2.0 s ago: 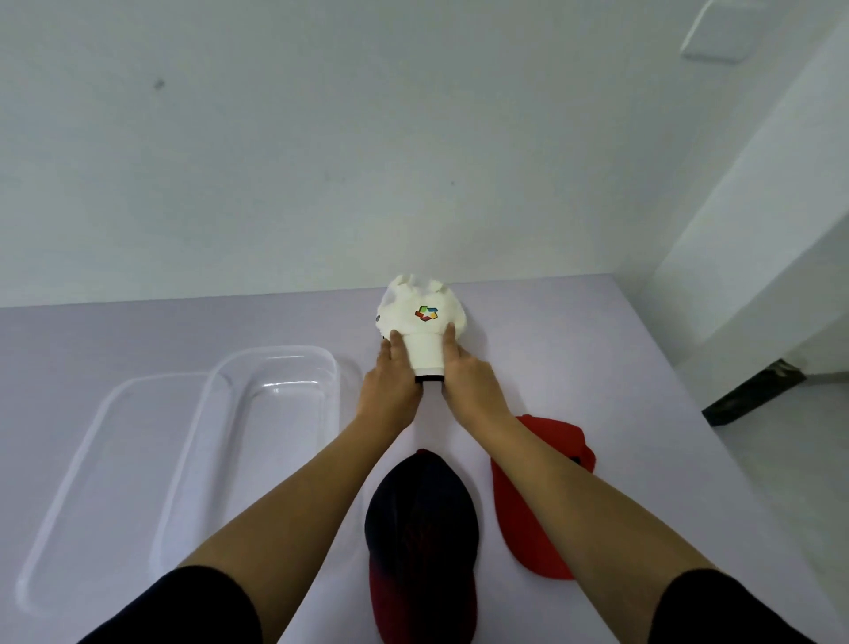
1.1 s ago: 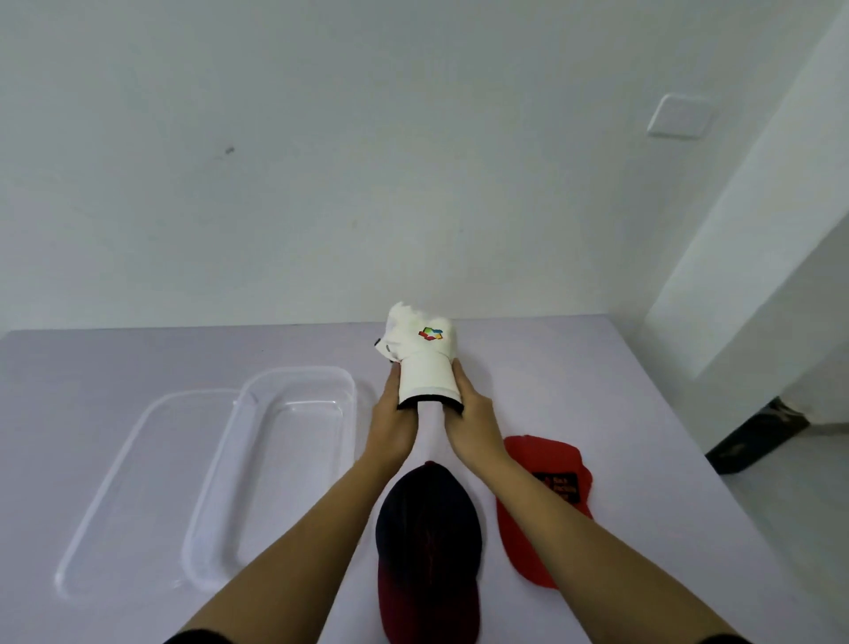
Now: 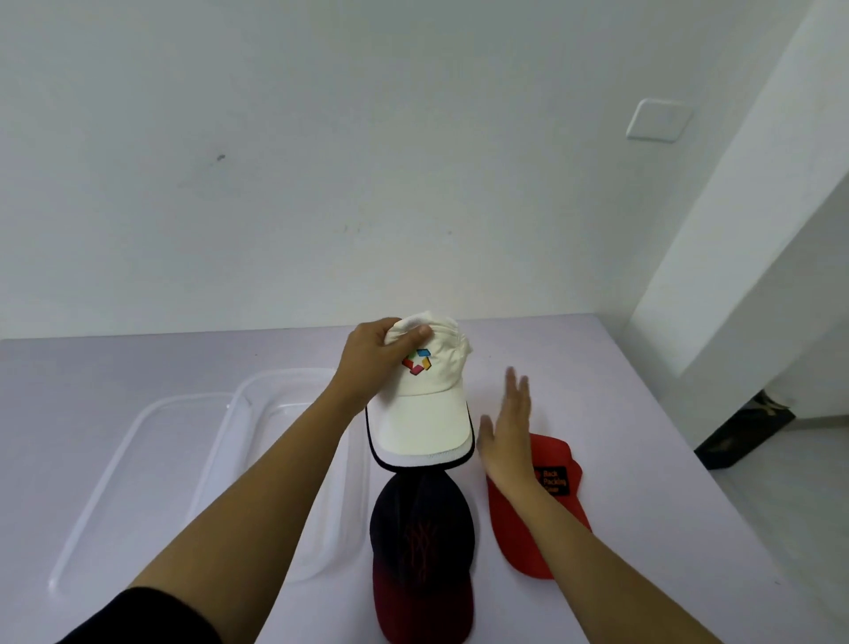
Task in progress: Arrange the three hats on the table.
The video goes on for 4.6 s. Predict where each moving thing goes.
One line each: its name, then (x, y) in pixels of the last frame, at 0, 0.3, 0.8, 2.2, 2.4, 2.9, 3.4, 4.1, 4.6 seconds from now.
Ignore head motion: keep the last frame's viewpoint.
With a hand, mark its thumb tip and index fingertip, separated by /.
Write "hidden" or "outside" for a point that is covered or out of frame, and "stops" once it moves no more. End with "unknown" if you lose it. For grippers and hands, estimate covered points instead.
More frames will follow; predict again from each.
white cap with colorful star logo: (422, 390) (433, 392) (441, 388) (419, 392) (424, 391) (429, 383) (435, 386) (431, 394) (427, 396)
left hand: (428, 326)/(426, 343) (445, 327)/(439, 346) (422, 323)/(425, 331) (403, 352)/(386, 357) (417, 354)/(416, 328) (428, 336)/(415, 316) (437, 343)/(415, 354) (447, 357)/(420, 368) (454, 344)/(430, 358)
right hand: (481, 414)/(512, 365) (498, 368)/(450, 371) (479, 377)/(440, 372) (443, 424)/(428, 411) (445, 423)/(433, 407) (439, 415)/(431, 396) (437, 417)/(437, 392) (428, 430)/(433, 402) (429, 432)/(430, 406)

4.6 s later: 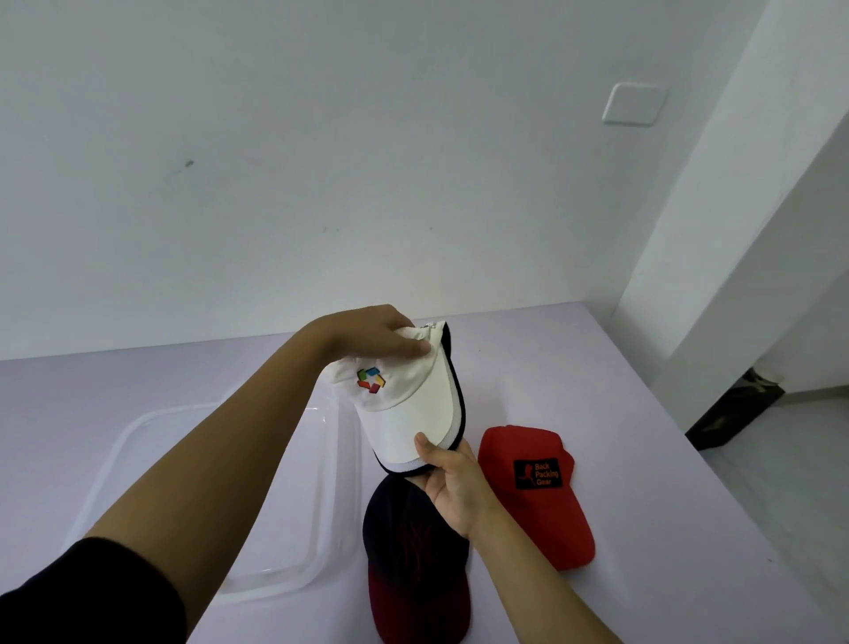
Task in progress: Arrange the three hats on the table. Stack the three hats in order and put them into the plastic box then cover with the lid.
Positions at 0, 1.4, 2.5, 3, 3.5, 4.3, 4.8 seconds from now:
white cap with colorful star logo: (407, 397) (411, 413) (414, 414) (409, 420) (410, 413) (405, 406) (405, 406)
left hand: (432, 344)/(408, 359) (381, 417)/(386, 424) (392, 373)/(390, 380) (395, 368)/(392, 377) (380, 371)/(383, 381) (383, 491)/(360, 478) (400, 497)/(400, 493)
right hand: (410, 434)/(412, 407) (431, 418)/(438, 420) (421, 375)/(434, 381) (415, 380)/(428, 384) (420, 372)/(425, 377) (433, 500)/(447, 473) (428, 515)/(433, 492)

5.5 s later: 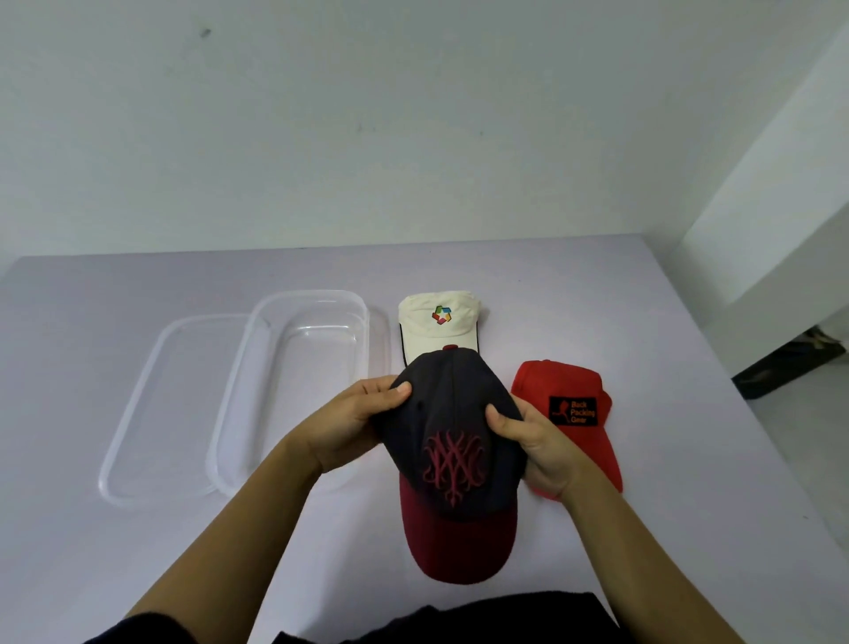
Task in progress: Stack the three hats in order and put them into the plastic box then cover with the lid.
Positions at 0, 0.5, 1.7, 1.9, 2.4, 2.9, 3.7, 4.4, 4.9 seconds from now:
navy cap with maroon brim: (452, 462) (399, 449) (302, 400) (314, 419) (308, 419) stops
red cap with black patch: (570, 422) (570, 422) (570, 422) (570, 422) (570, 422) (570, 422) (544, 450) (488, 487) (473, 489)
left hand: (420, 394)/(437, 395) (352, 404)/(376, 381) (286, 369)/(295, 366) (302, 385)/(311, 379) (305, 359)/(294, 324) (506, 340)/(483, 312) (536, 396)/(530, 383) (447, 436)/(454, 443) (420, 431)/(427, 437)
right hand: (481, 414)/(457, 396) (421, 398)/(404, 387) (341, 409)/(365, 390) (353, 413)/(368, 390) (350, 395)/(374, 377) (554, 365)/(573, 351) (562, 419)/(567, 415) (516, 444)/(511, 436) (520, 431)/(518, 445)

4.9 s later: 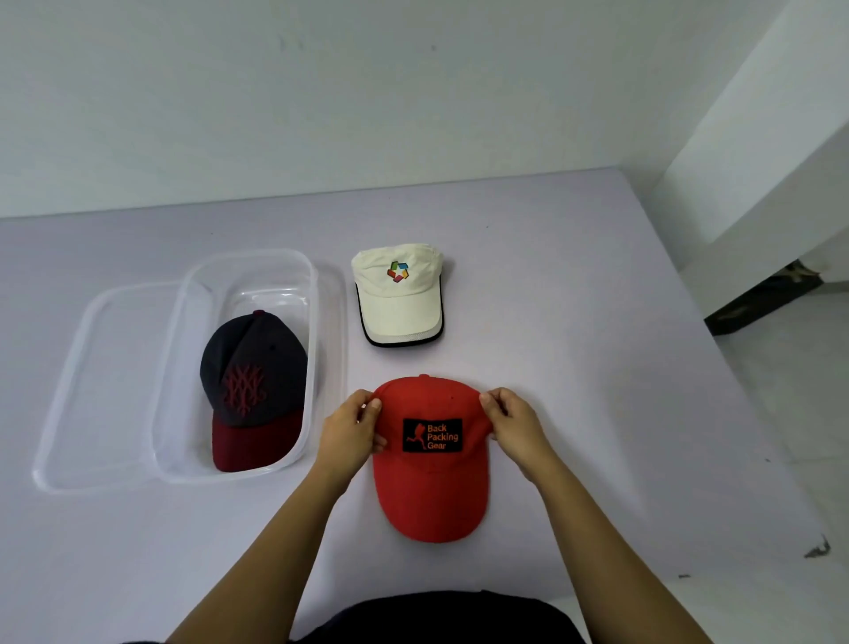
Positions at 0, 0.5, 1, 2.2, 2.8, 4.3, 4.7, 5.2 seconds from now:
red cap with black patch: (431, 457) (438, 464) (427, 465) (425, 463) (429, 461) (409, 488) (241, 459) (142, 420)
left hand: (373, 400)/(382, 406) (374, 404)/(389, 409) (404, 386)/(407, 388) (355, 429)/(371, 431) (371, 418)/(380, 425) (385, 450)/(403, 421) (220, 419)/(253, 379) (133, 386)/(159, 344)
right hand: (481, 394)/(478, 408) (484, 385)/(472, 409) (441, 393)/(440, 405) (483, 420)/(469, 426) (480, 405)/(476, 415) (422, 402)/(415, 380) (244, 367)/(243, 345) (166, 326)/(198, 321)

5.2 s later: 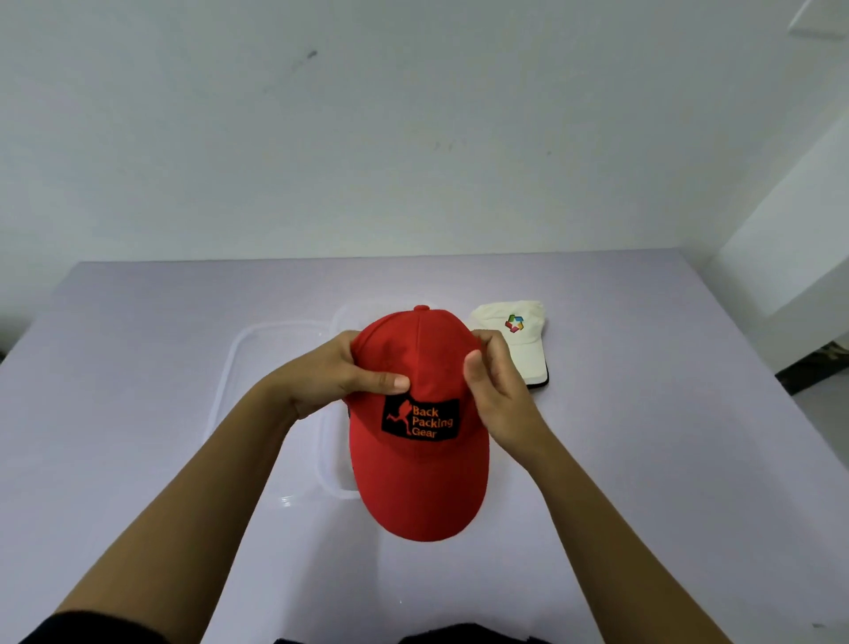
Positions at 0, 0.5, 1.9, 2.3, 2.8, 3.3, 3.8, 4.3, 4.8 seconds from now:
white cap with colorful star logo: (515, 339) (515, 339) (515, 339) (515, 339) (515, 339) (515, 339) (514, 351) (461, 241) (369, 220)
navy cap with maroon brim: (389, 423) (389, 423) (379, 412) (381, 413) (385, 410) (410, 411) (410, 411) (410, 411) (389, 421)
red cap with black patch: (419, 422) (344, 268) (395, 355) (388, 347) (380, 346) stops
left hand: (411, 394)/(423, 363) (343, 253)/(347, 238) (388, 363)/(398, 358) (365, 342)/(367, 345) (370, 354)/(358, 341) (480, 299)/(459, 274) (525, 329)/(508, 338) (455, 217)/(441, 230) (357, 205)/(355, 216)
right hand: (468, 345)/(454, 347) (402, 399)/(426, 340) (378, 421)/(392, 372) (380, 407)/(406, 357) (377, 395)/(411, 342) (492, 337)/(532, 317) (497, 373)/(544, 346) (444, 358)/(501, 314) (379, 396)/(412, 331)

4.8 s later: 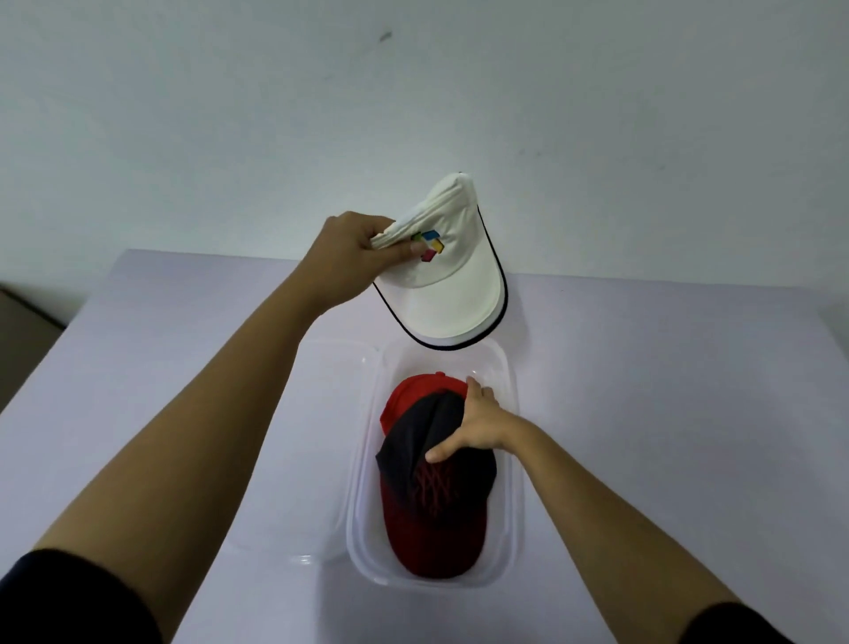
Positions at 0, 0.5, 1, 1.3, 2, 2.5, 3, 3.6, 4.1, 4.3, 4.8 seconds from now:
white cap with colorful star logo: (442, 264) (456, 346) (458, 376) (453, 374) (439, 361) stops
red cap with black patch: (419, 393) (423, 417) (427, 411) (430, 406) (426, 401) (428, 392) stops
clear plastic lid: (302, 447) (302, 447) (302, 447) (302, 447) (302, 447) (302, 447) (302, 447) (308, 444) (251, 364) (323, 348) (431, 465)
left hand: (429, 244)/(424, 257) (443, 354)/(442, 356) (447, 386)/(430, 392) (436, 379)/(438, 379) (404, 381)/(409, 381) (402, 377)/(393, 370) (414, 425)/(401, 420) (280, 443)/(223, 459) (216, 361)/(173, 317) (268, 355)/(233, 309) (386, 425)/(359, 396)
right hand: (428, 460)/(469, 373) (428, 510)/(461, 388) (439, 472)/(468, 383) (471, 374)/(471, 358) (467, 391)/(479, 399) (462, 380)/(477, 378) (444, 435)/(473, 427) (496, 445)/(509, 422) (504, 451)/(512, 420) (517, 428)/(520, 400) (496, 417)/(514, 395)

